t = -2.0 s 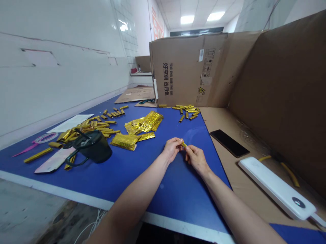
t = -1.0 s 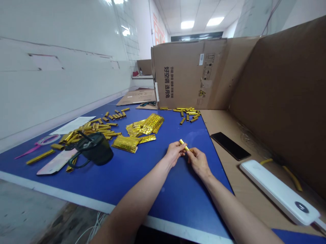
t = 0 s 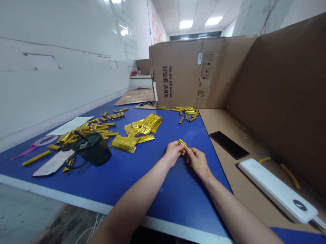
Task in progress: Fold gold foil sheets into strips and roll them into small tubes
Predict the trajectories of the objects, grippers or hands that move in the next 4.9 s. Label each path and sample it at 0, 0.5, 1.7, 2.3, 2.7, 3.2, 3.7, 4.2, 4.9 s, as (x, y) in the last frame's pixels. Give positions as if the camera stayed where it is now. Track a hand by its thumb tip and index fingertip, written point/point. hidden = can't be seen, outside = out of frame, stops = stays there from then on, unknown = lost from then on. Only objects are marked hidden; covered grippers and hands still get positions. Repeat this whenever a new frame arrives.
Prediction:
small gold foil strip: (183, 144) (184, 145) (198, 148) (185, 148) (185, 146) (182, 147) (182, 148) (185, 149) (184, 145)
left hand: (187, 144)/(185, 145) (186, 142)/(184, 145) (193, 155)/(191, 158) (182, 141)/(181, 145) (185, 143)/(183, 142) (186, 142)/(183, 146) (182, 138)/(182, 145) (183, 140)/(182, 143) (184, 141)/(184, 141)
right hand: (188, 149)/(186, 156) (186, 150)/(186, 158) (194, 143)/(198, 156) (187, 151)/(192, 159) (189, 148)/(191, 158) (187, 150)/(188, 160) (186, 151)/(186, 160) (190, 146)/(185, 155) (188, 148)/(188, 156)

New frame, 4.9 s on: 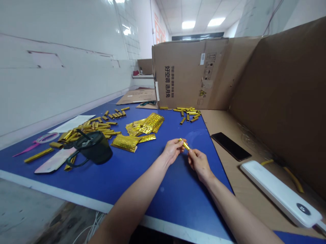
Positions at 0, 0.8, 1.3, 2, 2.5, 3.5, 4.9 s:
small gold foil strip: (185, 145) (196, 148) (196, 152) (198, 149) (195, 150) (193, 149) (190, 151)
left hand: (185, 142)/(186, 141) (193, 150)/(192, 155) (196, 150)/(195, 158) (197, 153)/(197, 158) (192, 147)/(191, 154) (191, 149)/(187, 154) (189, 145)/(187, 153)
right hand: (189, 149)/(190, 156) (202, 142)/(203, 151) (200, 142)/(203, 153) (194, 146)/(198, 158) (199, 143)/(202, 154) (199, 144)/(202, 154) (196, 147)/(197, 158)

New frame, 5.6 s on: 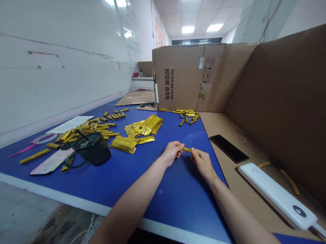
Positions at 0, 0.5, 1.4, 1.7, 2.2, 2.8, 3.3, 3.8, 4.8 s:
small gold foil strip: (187, 150) (184, 148) (184, 149) (183, 147) (181, 149) (195, 154) (197, 154) (193, 156) (185, 148)
left hand: (186, 145)/(182, 148) (191, 148)/(186, 150) (185, 145)/(183, 143) (189, 147)/(185, 149) (182, 141)/(176, 146) (195, 161)/(190, 162) (197, 162)/(191, 163) (192, 159)/(187, 160) (188, 149)/(185, 148)
right hand: (192, 149)/(193, 160) (188, 152)/(188, 161) (186, 152)/(185, 159) (188, 152)/(187, 159) (185, 154)/(187, 162) (199, 145)/(201, 154) (196, 145)/(196, 159) (197, 145)/(199, 157) (190, 151)/(190, 158)

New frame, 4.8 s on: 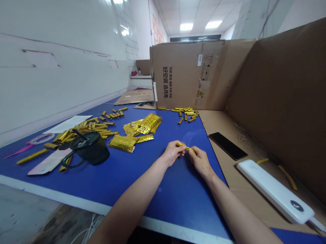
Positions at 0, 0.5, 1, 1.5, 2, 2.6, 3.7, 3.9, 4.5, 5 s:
left hand: (187, 147)/(184, 146) (188, 146)/(185, 148) (187, 144)/(185, 149) (183, 142)/(183, 147) (189, 147)/(185, 148) (181, 139)/(177, 146) (186, 143)/(182, 147) (181, 140)/(176, 145) (178, 138)/(175, 141) (185, 145)/(184, 146)

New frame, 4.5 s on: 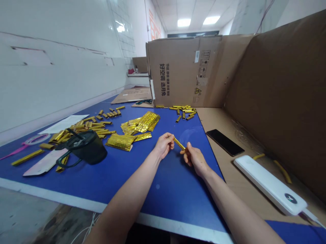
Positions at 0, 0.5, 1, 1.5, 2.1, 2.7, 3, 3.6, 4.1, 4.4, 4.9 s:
small gold foil strip: (179, 144) (179, 142) (179, 143) (180, 145) (179, 144) (191, 143) (193, 147) (182, 144) stops
left hand: (176, 136)/(173, 138) (183, 142)/(181, 144) (182, 140)/(179, 144) (177, 140)/(177, 141) (181, 141)/(178, 142) (191, 153)/(187, 153) (192, 155)/(188, 155) (180, 140)/(177, 144) (185, 143)/(181, 146) (177, 138)/(174, 141) (177, 140)/(176, 138)
right hand: (189, 142)/(181, 153) (184, 146)/(186, 153) (184, 146)/(184, 154) (186, 145)/(185, 152) (185, 146)/(185, 153) (186, 144)/(190, 153) (192, 141)/(196, 152) (186, 146)/(191, 156) (182, 148)/(185, 159) (182, 148)/(185, 160) (185, 145)/(185, 155)

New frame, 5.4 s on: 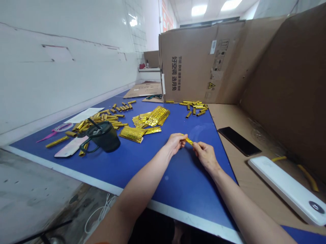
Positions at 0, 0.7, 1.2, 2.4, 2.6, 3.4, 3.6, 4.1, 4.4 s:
small gold foil strip: (190, 142) (201, 140) (201, 143) (197, 142) (197, 142) (193, 142) (191, 140) (196, 142) (193, 138)
left hand: (189, 135)/(185, 138) (200, 146)/(195, 147) (200, 147)/(197, 147) (197, 141)/(196, 137) (196, 141)/(196, 136) (190, 140)/(188, 136) (188, 138)/(185, 136) (194, 141)/(193, 135) (189, 138)/(189, 135)
right hand: (193, 143)/(194, 151) (206, 136)/(205, 142) (199, 139)/(199, 143) (201, 139)/(202, 146) (201, 138)/(202, 146) (205, 136)/(203, 138) (196, 142)/(197, 140) (200, 139)/(201, 144) (200, 139)/(203, 141)

